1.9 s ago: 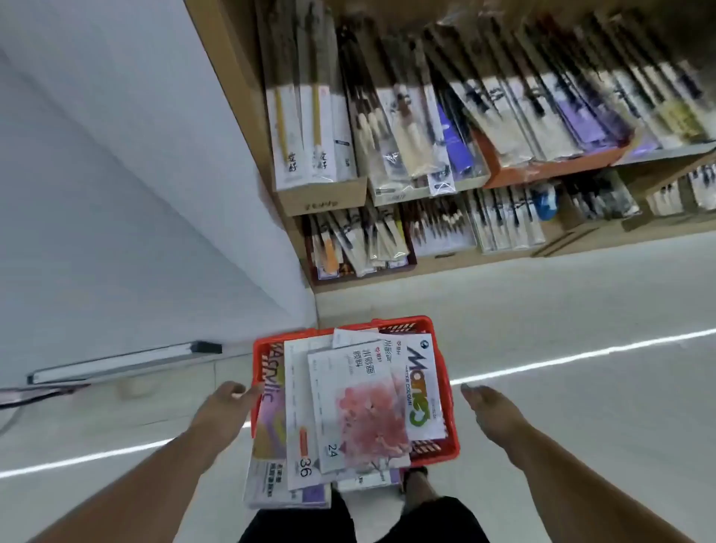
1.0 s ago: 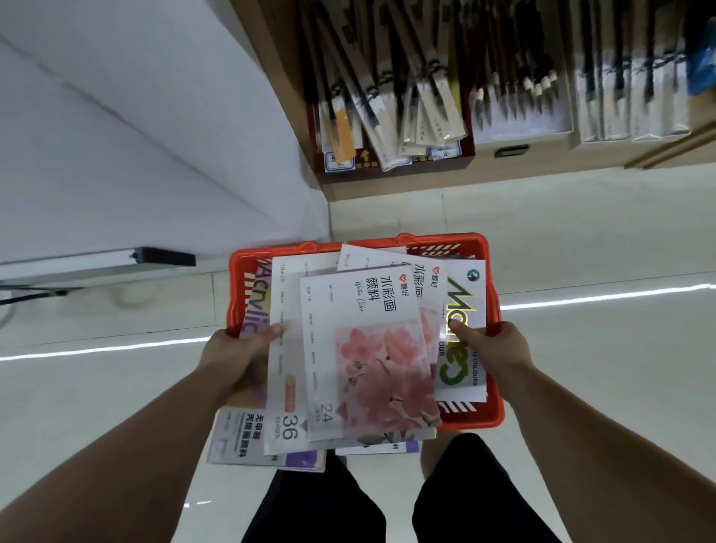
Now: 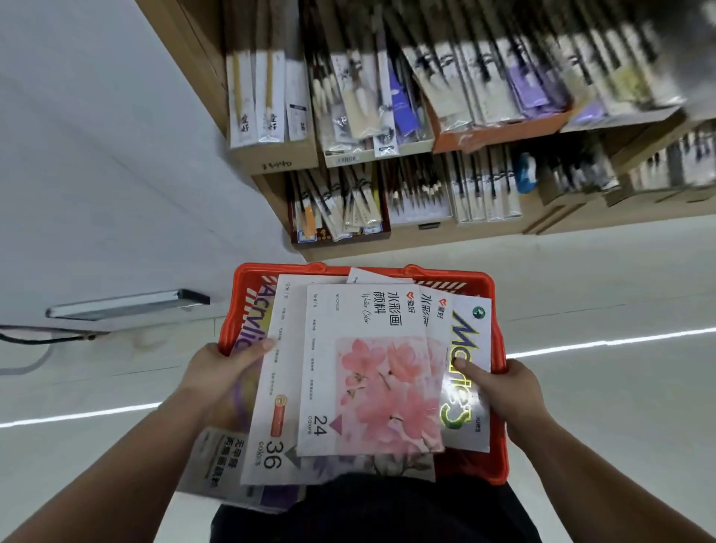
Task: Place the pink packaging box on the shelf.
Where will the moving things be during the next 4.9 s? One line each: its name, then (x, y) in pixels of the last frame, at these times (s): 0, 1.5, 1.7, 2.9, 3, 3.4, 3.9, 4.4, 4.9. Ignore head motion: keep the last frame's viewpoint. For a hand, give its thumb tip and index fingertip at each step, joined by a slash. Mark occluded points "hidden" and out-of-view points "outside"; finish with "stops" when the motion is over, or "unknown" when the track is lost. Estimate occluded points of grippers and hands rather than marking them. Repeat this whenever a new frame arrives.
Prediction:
red plastic shopping basket: (364, 375) outside outside outside outside outside outside outside outside
stack of pink floral watercolor boxes: (369, 369) outside outside outside outside outside outside outside outside
stack of purple floral watercolor boxes: (308, 383) outside outside outside outside outside outside outside outside
stack of multicolored 24-color acrylic boxes: (244, 403) outside outside outside outside outside outside outside outside
left hand: (271, 341)/(256, 358) outside/(704, 350) outside outside outside outside outside outside outside
right hand: (459, 364)/(476, 376) outside outside outside outside outside outside outside outside

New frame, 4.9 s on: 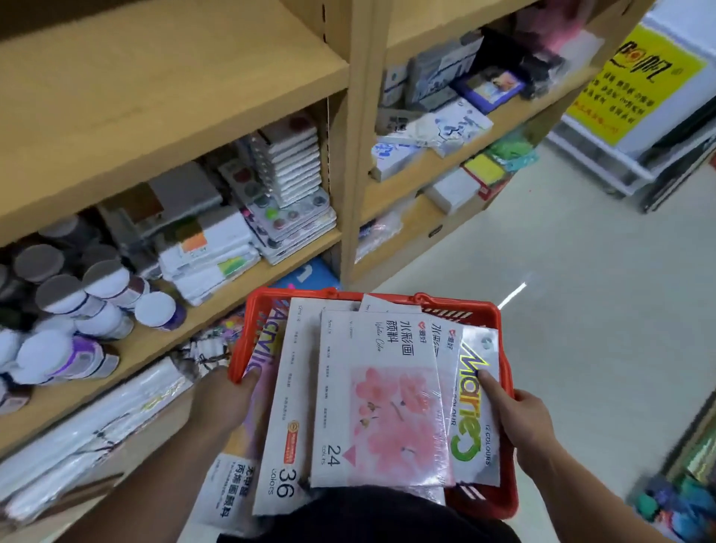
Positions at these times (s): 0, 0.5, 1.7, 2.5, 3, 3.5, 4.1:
red plastic shopping basket: (375, 401) (394, 375) (361, 379) (370, 380) stops
stack of pink floral watercolor boxes: (381, 397) (397, 373) (367, 376) (370, 368) (383, 353) (432, 332) (402, 350)
stack of purple floral watercolor boxes: (308, 409) (388, 394) (330, 397) (395, 383) (395, 383) (373, 385) (362, 393)
stack of multicolored 24-color acrylic boxes: (248, 423) (305, 470) (292, 469) (305, 468) stops
left hand: (256, 366)/(249, 385) (271, 424)/(276, 448) (262, 427)/(263, 445) (295, 393)/(287, 393) (366, 375)/(341, 350) (325, 424)/(310, 412) (327, 426)/(314, 412)
right hand: (476, 376)/(482, 404) (455, 302)/(467, 327) (418, 316)/(432, 329) (400, 341)/(409, 340) (400, 354)/(405, 340) (449, 329)/(441, 325) (418, 354)/(420, 365)

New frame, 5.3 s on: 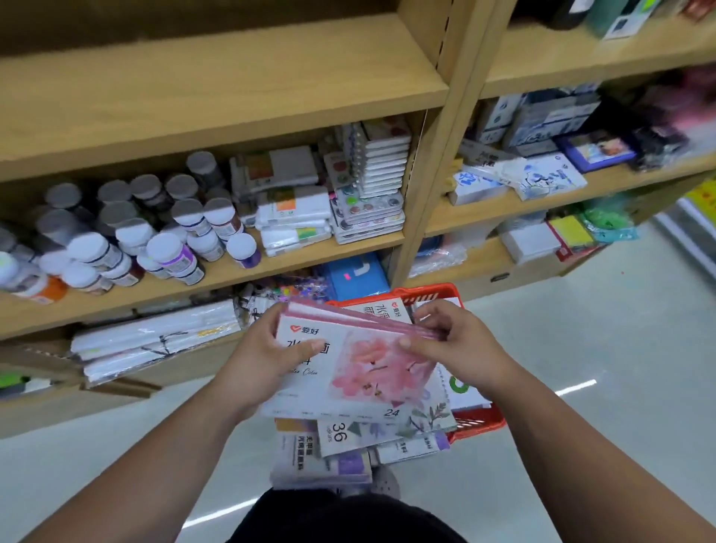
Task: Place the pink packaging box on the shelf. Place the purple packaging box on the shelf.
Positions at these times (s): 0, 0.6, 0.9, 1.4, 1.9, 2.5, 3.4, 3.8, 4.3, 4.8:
stack of pink floral watercolor boxes: (350, 367) (159, 361) outside outside outside outside outside outside stops
stack of purple floral watercolor boxes: (380, 409) (380, 409) (380, 409) (380, 409) (380, 409) (380, 409) (380, 409) (380, 409) (380, 409) (369, 370)
left hand: (322, 343)/(314, 315) (91, 327)/(16, 256) outside outside outside outside outside outside outside (276, 348)/(276, 326)
right hand: (400, 342)/(412, 321) (244, 304)/(266, 264) outside/(62, 220) outside outside outside outside outside (140, 255)/(179, 226) (401, 415)/(429, 410)

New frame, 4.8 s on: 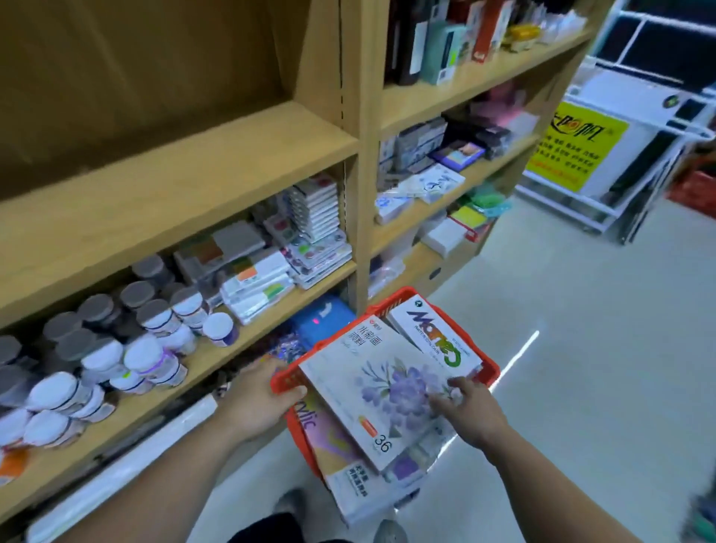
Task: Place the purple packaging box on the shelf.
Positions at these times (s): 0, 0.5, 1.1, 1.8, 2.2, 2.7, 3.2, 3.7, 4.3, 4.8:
stack of purple floral watercolor boxes: (377, 389) (376, 387) (371, 386) (392, 391) (427, 375) (341, 313) outside outside outside outside
left hand: (304, 390)/(293, 373) (326, 407)/(330, 385) (320, 390)/(327, 375) (350, 342)/(358, 358) (362, 313)/(381, 327) (208, 267)/(252, 281) outside outside outside outside
right hand: (428, 396)/(445, 385) (416, 409)/(424, 417) (411, 399)/(412, 409) (462, 403)/(460, 408) (515, 399)/(505, 392) (435, 317)/(432, 294) (180, 186)/(193, 147) outside outside/(17, 116) outside/(6, 86)

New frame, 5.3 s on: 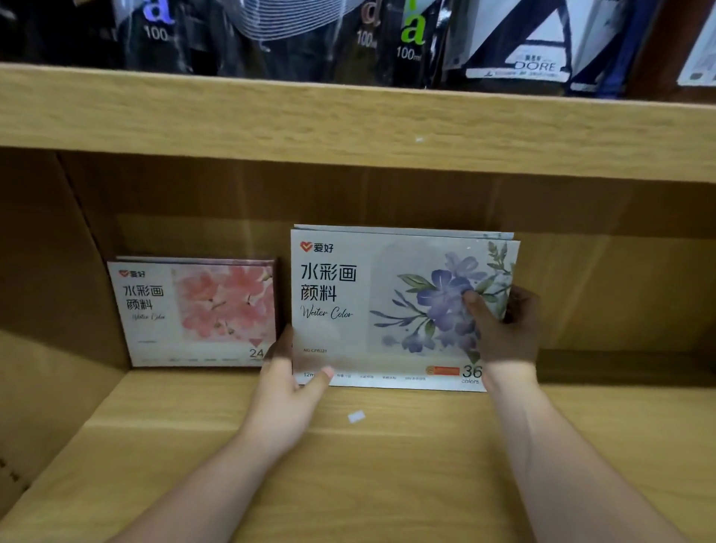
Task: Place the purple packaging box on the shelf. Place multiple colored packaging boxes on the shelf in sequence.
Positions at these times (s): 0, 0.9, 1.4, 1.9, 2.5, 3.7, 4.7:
left hand: (329, 366)/(303, 316) (322, 383)/(291, 333) (327, 407)/(297, 363) (366, 535)/(369, 476) outside outside outside
right hand: (462, 293)/(492, 290) (448, 354)/(479, 369) (469, 408)/(504, 365) outside outside outside outside

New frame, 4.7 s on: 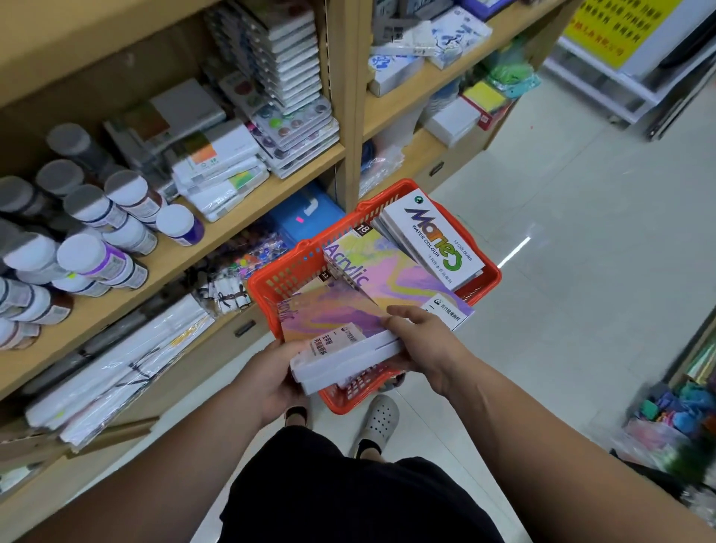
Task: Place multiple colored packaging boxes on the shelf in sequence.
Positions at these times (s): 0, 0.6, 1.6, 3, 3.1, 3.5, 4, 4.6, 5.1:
stack of multicolored 24-color acrylic boxes: (336, 336) (331, 310) (251, 25) outside outside outside outside outside outside
left hand: (316, 348)/(324, 338) (295, 332)/(298, 311) (131, 110)/outside outside outside outside outside outside outside
right hand: (381, 318)/(381, 311) (392, 299)/(390, 294) outside outside outside outside outside outside outside

